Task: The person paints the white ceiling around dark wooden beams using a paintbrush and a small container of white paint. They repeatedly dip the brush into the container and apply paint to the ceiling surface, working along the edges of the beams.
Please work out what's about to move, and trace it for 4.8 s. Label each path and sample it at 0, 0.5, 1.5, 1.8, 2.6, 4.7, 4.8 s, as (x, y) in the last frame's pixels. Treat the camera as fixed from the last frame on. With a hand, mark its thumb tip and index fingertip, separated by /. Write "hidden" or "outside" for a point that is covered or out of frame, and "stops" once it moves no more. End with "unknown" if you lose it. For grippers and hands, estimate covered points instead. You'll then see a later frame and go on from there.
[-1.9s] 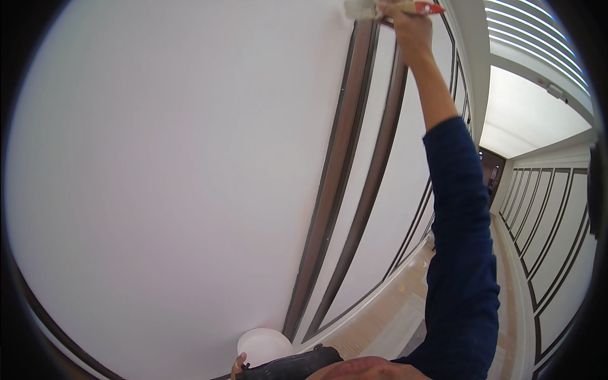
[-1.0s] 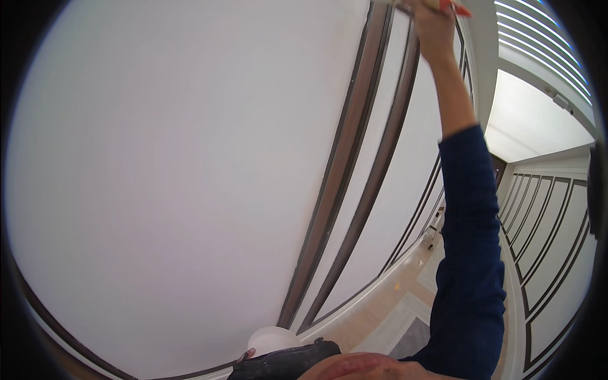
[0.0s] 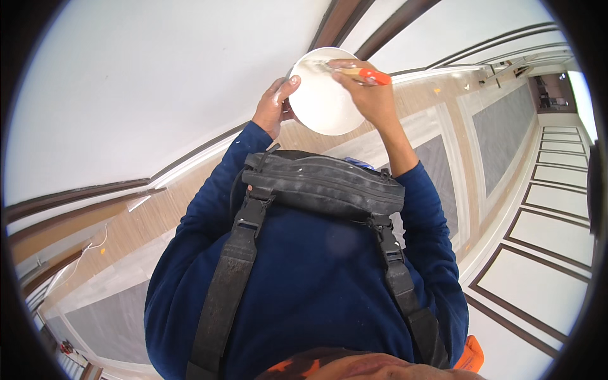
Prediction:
paintbrush with orange-tipped handle: (348, 71) (403, 73) (355, 54) (393, 13) hidden hidden hidden
small round paint container: (328, 92) (322, 85) (295, 89) (273, 94) (188, 136) (191, 146) (191, 147)
left hand: (294, 76)/(298, 83) (280, 75)/(284, 80) (254, 99)/(262, 92) (230, 105)/(245, 91) (157, 171)/(167, 139) (160, 176)/(171, 147) (160, 176)/(171, 147)
right hand: (337, 76)/(333, 66) (403, 69)/(392, 63) (372, 53)/(360, 57) (405, 10)/(390, 0) unknown

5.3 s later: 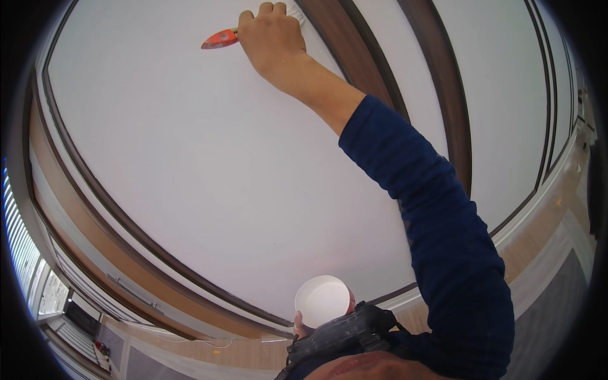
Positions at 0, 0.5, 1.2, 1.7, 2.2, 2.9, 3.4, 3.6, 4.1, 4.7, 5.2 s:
paintbrush with orange-tipped handle: (251, 31) (275, 33) (306, 44) (327, 53) (355, 122) (431, 154) (437, 199) (433, 163) (422, 183) (378, 258) (357, 275)
small round paint container: (324, 302) hidden hidden hidden hidden (344, 304) (344, 303) (344, 303) (340, 306) (356, 286) (349, 286)
right hand: (256, 34)/(258, 27) (272, 36)/(272, 31) outside (319, 55)/(312, 54) (346, 120)/(340, 117) (437, 161)/(416, 131) (435, 198)/(439, 194) (423, 169)/(432, 169) (421, 184)/(428, 182) (369, 262)/(369, 257) (354, 279)/(354, 274)

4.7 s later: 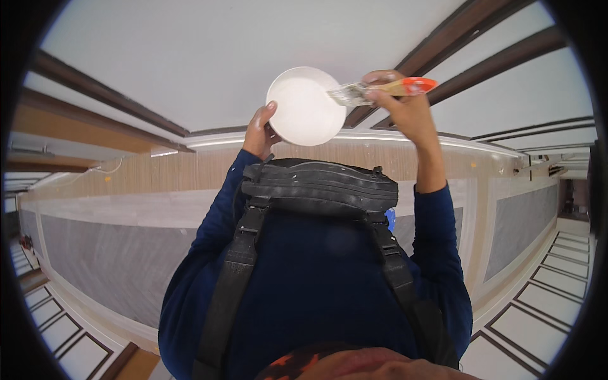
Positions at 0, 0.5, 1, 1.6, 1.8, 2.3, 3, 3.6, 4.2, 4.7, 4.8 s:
paintbrush with orange-tipped handle: (382, 90) (329, 93) (377, 91) (368, 85) (358, 74) hidden hidden outside hidden hidden hidden
small round paint container: (306, 105) (303, 102) (302, 95) (306, 95) (298, 95) (290, 92) (270, 102) (280, 101) (283, 108) (280, 108) (283, 101)
left hand: (271, 102)/(277, 106) (276, 99)/(273, 103) (269, 96)/(271, 101) (267, 97)/(279, 95) (260, 97)/(279, 86) (253, 95)/(271, 85) (236, 111)/(246, 101) (243, 107)/(258, 96) (248, 112)/(265, 101) (245, 102)/(262, 94) (245, 101)/(262, 93)
right hand: (370, 88)/(367, 81) (324, 97)/(324, 90) (359, 90)/(359, 81) (384, 80)/(371, 82) (374, 66)/(362, 67) unknown

